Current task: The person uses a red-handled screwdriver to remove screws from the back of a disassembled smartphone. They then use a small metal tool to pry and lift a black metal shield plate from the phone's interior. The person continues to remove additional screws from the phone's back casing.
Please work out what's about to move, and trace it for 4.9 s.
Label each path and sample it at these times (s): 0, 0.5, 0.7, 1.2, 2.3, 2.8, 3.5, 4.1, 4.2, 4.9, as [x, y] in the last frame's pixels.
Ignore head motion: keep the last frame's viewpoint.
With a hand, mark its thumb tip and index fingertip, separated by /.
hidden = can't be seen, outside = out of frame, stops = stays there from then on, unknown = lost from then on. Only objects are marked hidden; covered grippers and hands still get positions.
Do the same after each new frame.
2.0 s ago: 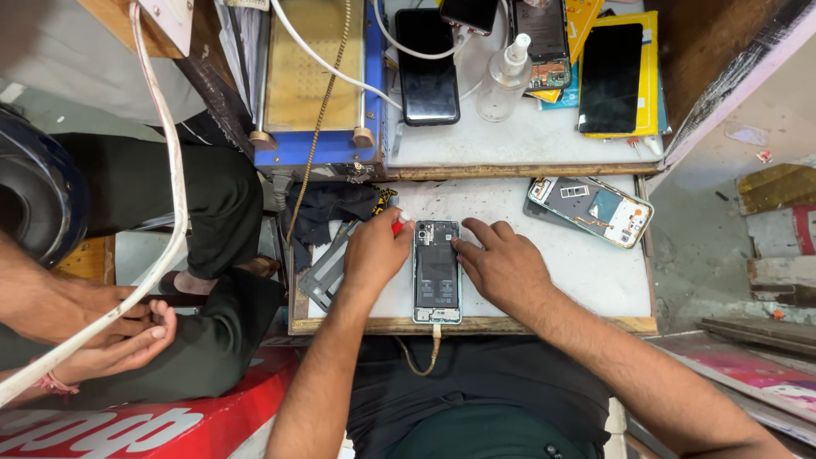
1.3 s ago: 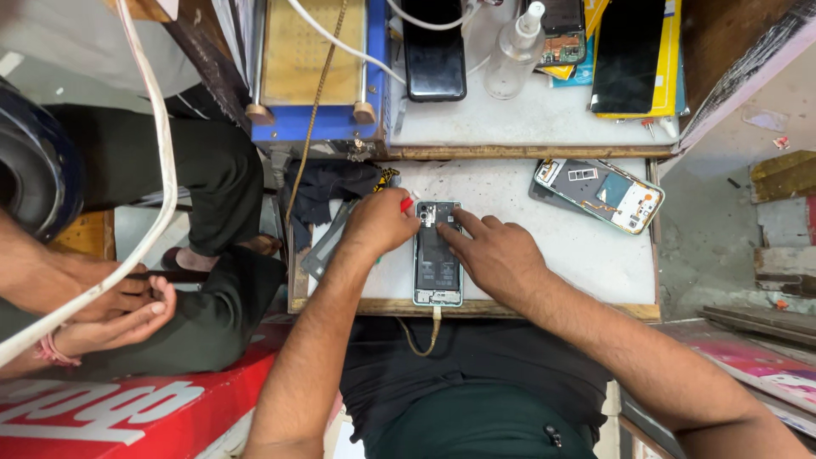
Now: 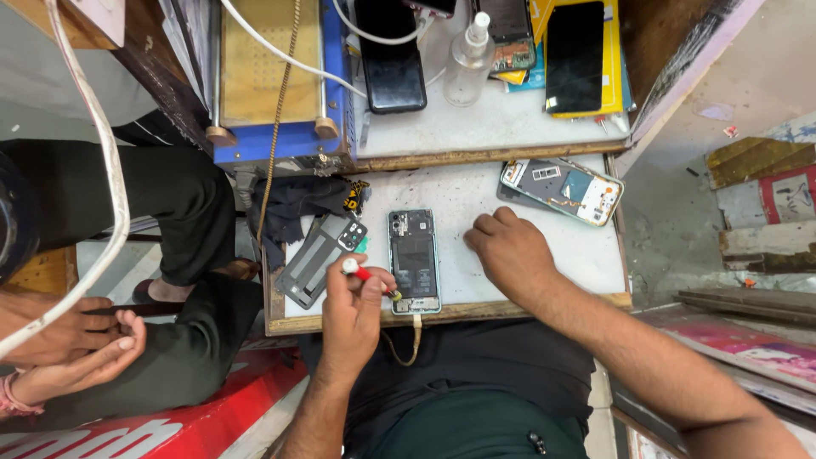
red-handled screwdriver: [365, 274] [382, 284] [373, 267] [405, 255] [408, 256] [354, 238] [369, 233] [385, 223] stops
left hand: [377, 280]/[368, 259] [392, 288]/[366, 251] [388, 272]/[355, 237] [419, 262]/[394, 229] [429, 260]/[399, 227] [375, 234]/[334, 216] [390, 231]/[365, 210] [391, 226]/[388, 200] stops
right hand: [479, 247]/[473, 240] [479, 249]/[491, 251] [457, 267]/[469, 262] [434, 279]/[448, 268] [436, 275]/[450, 267] [444, 255]/[443, 240] [417, 277]/[415, 237] [411, 254]/[401, 223] [413, 247]/[400, 221] [408, 237]/[400, 220]

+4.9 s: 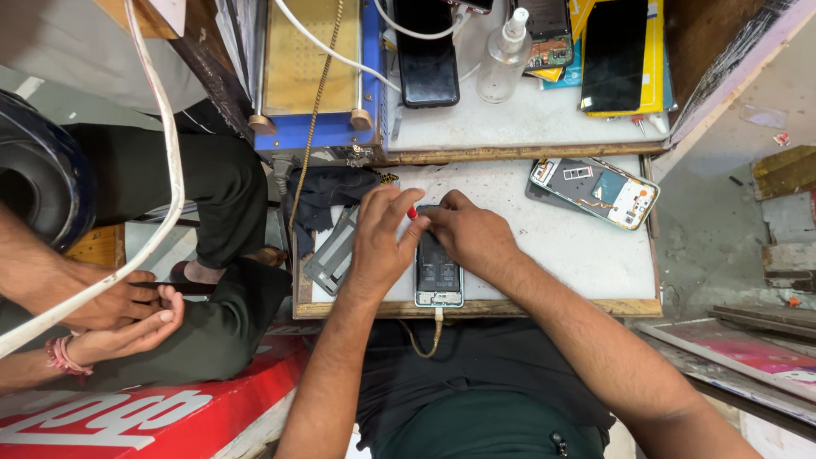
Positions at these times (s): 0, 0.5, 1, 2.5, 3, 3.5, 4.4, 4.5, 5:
red-handled screwdriver: [412, 213] [411, 214] [410, 209] [395, 227] [388, 229] [417, 241] [454, 255] [459, 256] [409, 220]
left hand: [423, 221]/[421, 195] [420, 221]/[419, 196] [422, 218]/[423, 188] [409, 230]/[389, 200] [404, 232]/[377, 204] [432, 246]/[408, 215] [472, 254]/[451, 236] [473, 255]/[455, 238] [427, 222]/[400, 201]
right hand: [434, 231]/[427, 215] [430, 231]/[425, 217] [430, 229]/[429, 217] [528, 236]/[536, 229] [531, 233]/[540, 228] [483, 256]/[484, 250] [471, 261]/[478, 253] [471, 261]/[477, 253] [487, 244]/[488, 231]

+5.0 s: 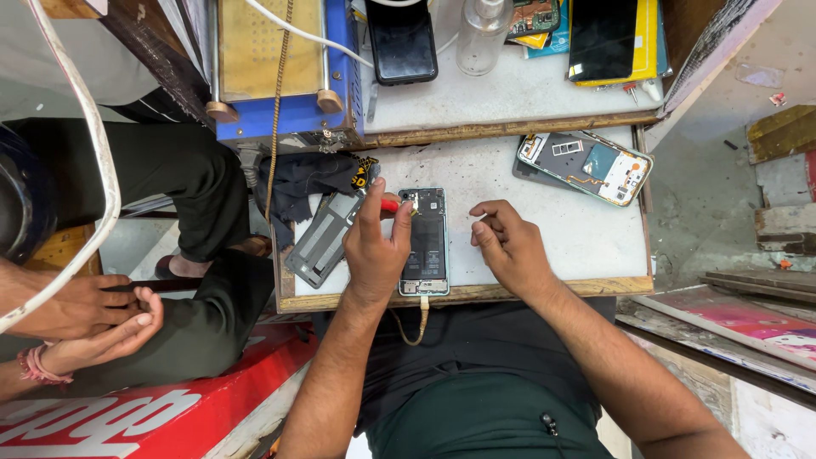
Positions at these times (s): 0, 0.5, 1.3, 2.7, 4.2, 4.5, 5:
red-handled screwdriver: [390, 205] [414, 208] hidden [409, 200] [411, 205] [416, 206] hidden
left hand: [410, 206]/[379, 185] [422, 211]/[413, 184] [422, 208]/[431, 178] [416, 206]/[408, 175] [430, 211]/[406, 185] [433, 211]/[411, 184] [445, 214]/[455, 183]
right hand: [474, 226]/[475, 212] [488, 221]/[483, 219] [509, 218]/[513, 212] [490, 236]/[490, 233] [465, 242]/[470, 229] [461, 243]/[462, 235] [456, 249]/[454, 239]

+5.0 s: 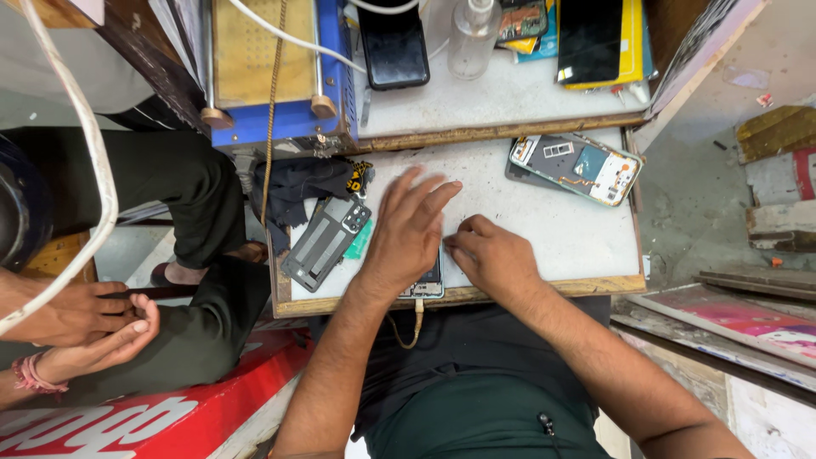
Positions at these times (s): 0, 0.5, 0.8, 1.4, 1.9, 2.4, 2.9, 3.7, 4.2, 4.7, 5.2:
red-handled screwdriver: hidden hidden hidden hidden hidden [420, 212] [429, 223] [422, 217] [412, 188] [421, 191] [429, 213]
left hand: [439, 217]/[449, 186] [442, 207]/[450, 176] [440, 205]/[449, 175] [439, 210]/[448, 179] [438, 203]/[447, 176] [440, 220]/[418, 183] [451, 230]/[427, 200] [438, 216]/[413, 189] [429, 193]/[406, 161] [435, 194]/[417, 162] [444, 221]/[419, 189]
right hand: [451, 251]/[449, 242] [454, 247]/[456, 237] [448, 239]/[453, 231] [457, 231]/[457, 226] [453, 238]/[461, 230] [458, 236]/[460, 227] [458, 239]/[461, 228] [460, 236]/[466, 216] [496, 207]/[490, 213] [516, 198]/[507, 204] [462, 232]/[463, 218]

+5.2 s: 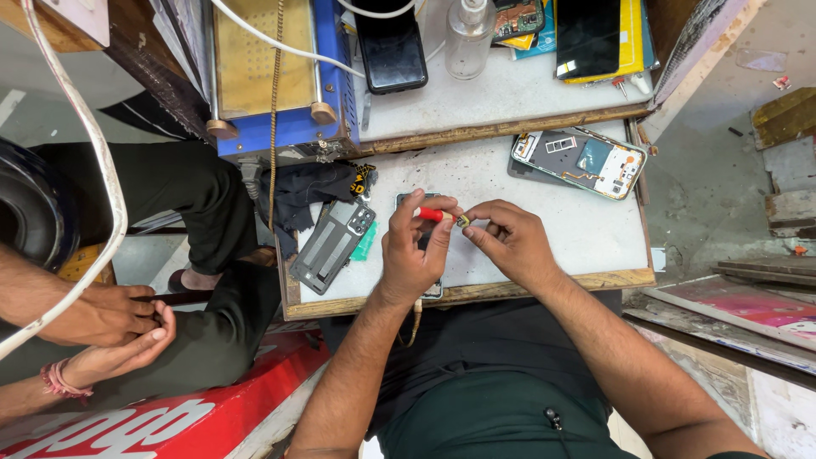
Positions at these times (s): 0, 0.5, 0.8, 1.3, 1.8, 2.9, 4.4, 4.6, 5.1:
red-handled screwdriver: [432, 214] [439, 223] [440, 222] [435, 221] [415, 193] [441, 186] [427, 215] [427, 217] [436, 221]
left hand: [448, 221]/[420, 191] [454, 230]/[433, 200] [457, 228]/[433, 197] [459, 227]/[427, 198] [434, 195]/[408, 168] [446, 193]/[457, 158] [442, 220]/[417, 187] [445, 222]/[418, 189] [454, 224]/[428, 196]
right hand: [467, 232]/[467, 217] [467, 236]/[472, 229] [468, 235]/[473, 228] [463, 238]/[472, 228] [493, 210]/[491, 199] [503, 218]/[503, 211] [460, 238]/[467, 230] stops

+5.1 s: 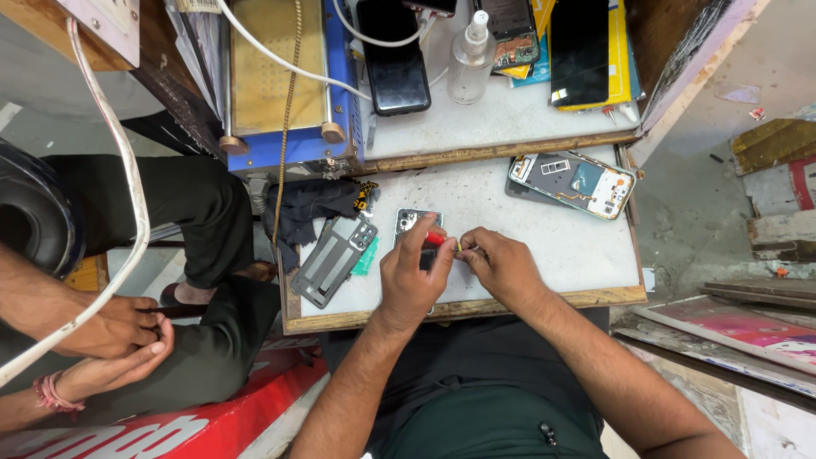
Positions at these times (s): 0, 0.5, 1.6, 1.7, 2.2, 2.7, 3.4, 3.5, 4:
red-handled screwdriver: [436, 238] [400, 199] hidden hidden hidden hidden hidden hidden [410, 225]
left hand: [454, 242]/[430, 215] [417, 202]/[391, 174] [440, 211]/[447, 178] [440, 207]/[446, 176] [443, 204]/[452, 171] [441, 203]/[444, 174] [440, 204]/[452, 177] [439, 205]/[450, 179] [429, 230]/[403, 199]
right hand: [460, 254]/[465, 246] [481, 235]/[482, 223] [503, 240]/[499, 228] [500, 240]/[496, 231] [505, 241]/[504, 232] [475, 258]/[481, 251] [460, 255]/[466, 260] [459, 250]/[469, 261] [453, 270]/[462, 261]

